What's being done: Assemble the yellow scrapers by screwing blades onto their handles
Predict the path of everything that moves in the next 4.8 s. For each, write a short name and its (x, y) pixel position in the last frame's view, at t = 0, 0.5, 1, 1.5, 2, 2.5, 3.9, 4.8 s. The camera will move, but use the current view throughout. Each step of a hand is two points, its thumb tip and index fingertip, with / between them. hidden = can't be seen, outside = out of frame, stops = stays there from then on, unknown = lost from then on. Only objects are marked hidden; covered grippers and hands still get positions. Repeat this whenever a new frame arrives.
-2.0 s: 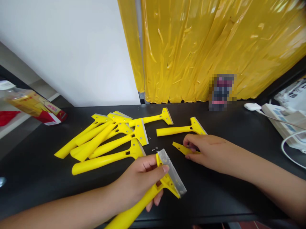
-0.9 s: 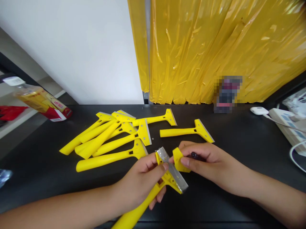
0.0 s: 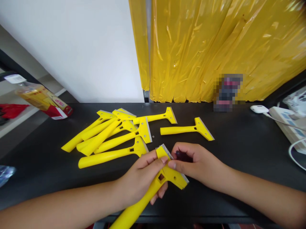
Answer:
yellow scraper with metal blade: (155, 184) (155, 183) (152, 169) (166, 174) (181, 215) (164, 184) (143, 160) (155, 177)
yellow blade clamp plate: (172, 169) (169, 165) (164, 155) (199, 188) (215, 201) (175, 157) (150, 132) (166, 154)
small screwdriver with dark red handle: (182, 155) (185, 160) (199, 152) (201, 156) (203, 161) (199, 147) (179, 154) (190, 145)
left hand: (169, 156)/(170, 167) (165, 152)/(168, 166) (170, 161)/(166, 165) (186, 178)/(191, 175) (216, 202)/outside (181, 159)/(182, 179) (153, 133)/(163, 149) (169, 153)/(175, 178)
right hand: (166, 168)/(178, 166) (168, 173)/(184, 171) (178, 156)/(187, 164) (181, 152)/(195, 160) (187, 183)/(199, 181) (182, 159)/(186, 159) (178, 152)/(166, 148) (180, 159)/(183, 158)

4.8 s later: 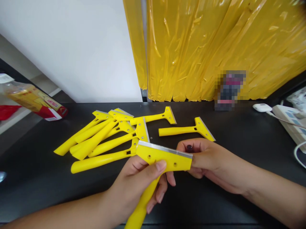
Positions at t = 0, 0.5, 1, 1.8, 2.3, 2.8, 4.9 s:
yellow blade clamp plate: (164, 158) (161, 153) (161, 150) (160, 152) (161, 150) (161, 153) hidden
small screwdriver with dark red handle: (190, 149) (196, 156) (192, 146) (194, 146) (195, 146) hidden (228, 124)
left hand: (166, 158)/(173, 185) (164, 154)/(170, 176) (167, 154)/(172, 169) (169, 156)/(173, 164) (169, 154)/(173, 170) (167, 157)/(171, 176) unknown
right hand: (179, 165)/(182, 163) (185, 142)/(183, 159) (176, 152)/(181, 159) stops

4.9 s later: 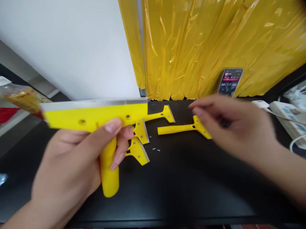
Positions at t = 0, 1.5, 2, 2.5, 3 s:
yellow scraper with metal blade: hidden (138, 175) (141, 174) (145, 171) (147, 171)
yellow blade clamp plate: hidden (150, 145) (152, 143) (156, 143) (158, 144)
small screwdriver with dark red handle: (224, 122) (191, 160) (188, 153) (227, 137) hidden
small silver screw: (158, 150) (165, 150) (165, 149) (165, 147) (167, 149)
right hand: (198, 114)/(192, 111) (172, 154)/(169, 157) (171, 152)/(171, 154) (215, 135)/(195, 126) unknown

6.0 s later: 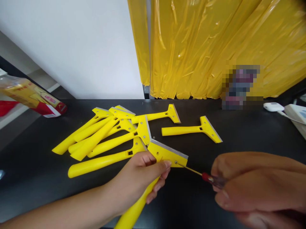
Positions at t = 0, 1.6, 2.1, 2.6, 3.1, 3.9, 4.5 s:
yellow scraper with metal blade: (151, 186) (151, 186) (158, 182) (160, 197) (165, 224) (168, 220) (159, 190)
yellow blade clamp plate: (167, 156) (166, 154) (173, 152) (186, 175) (202, 212) (202, 206) (181, 165)
small screwdriver with dark red handle: hidden hidden (220, 145) (218, 134) (212, 140) (205, 146) (206, 139)
small silver screw: (176, 163) (175, 160) (183, 158) (193, 185) (208, 227) (209, 220) (191, 174)
left hand: (172, 161)/(164, 178) (170, 160)/(163, 176) (167, 153)/(174, 182) (178, 164)/(181, 181) (196, 196)/(192, 206) (197, 193)/(194, 197) (171, 159)/(182, 183)

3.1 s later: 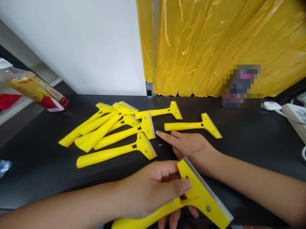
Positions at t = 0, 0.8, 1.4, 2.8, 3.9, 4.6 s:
yellow scraper with metal blade: (170, 206) (172, 203) (164, 177) (164, 182) (165, 177) (187, 185)
yellow blade clamp plate: (203, 196) (203, 191) (185, 155) (189, 163) (187, 162) (192, 180)
small screwdriver with dark red handle: (213, 134) (206, 141) (207, 134) (201, 138) (202, 129) (184, 136)
small silver screw: (208, 208) (209, 203) (194, 163) (196, 172) (193, 170) hidden
left hand: (199, 181)/(194, 192) (199, 179)/(195, 185) (175, 150)/(185, 171) (186, 163)/(186, 173) (180, 156)/(177, 160) (200, 188)/(187, 189)
right hand: (177, 149)/(159, 132) (172, 148)/(154, 130) (173, 152)/(172, 146) (183, 147)/(186, 153) (186, 136)/(184, 143) (183, 131)/(182, 137)

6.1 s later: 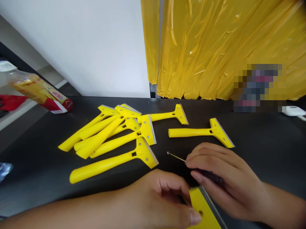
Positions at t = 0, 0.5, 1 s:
yellow scraper with metal blade: (201, 218) (172, 200) (171, 190)
yellow blade clamp plate: (206, 211) (199, 184) (194, 170)
small screwdriver with dark red handle: (197, 169) (231, 152) (237, 169)
small silver screw: hidden (207, 194) (202, 180)
small silver screw: (168, 153) (178, 144) (180, 159)
left hand: (220, 225)/(191, 218) (188, 172)/(187, 180) (180, 161)/(184, 171)
right hand: (195, 175)/(187, 171) (225, 158)/(218, 151) (233, 180)/(229, 172)

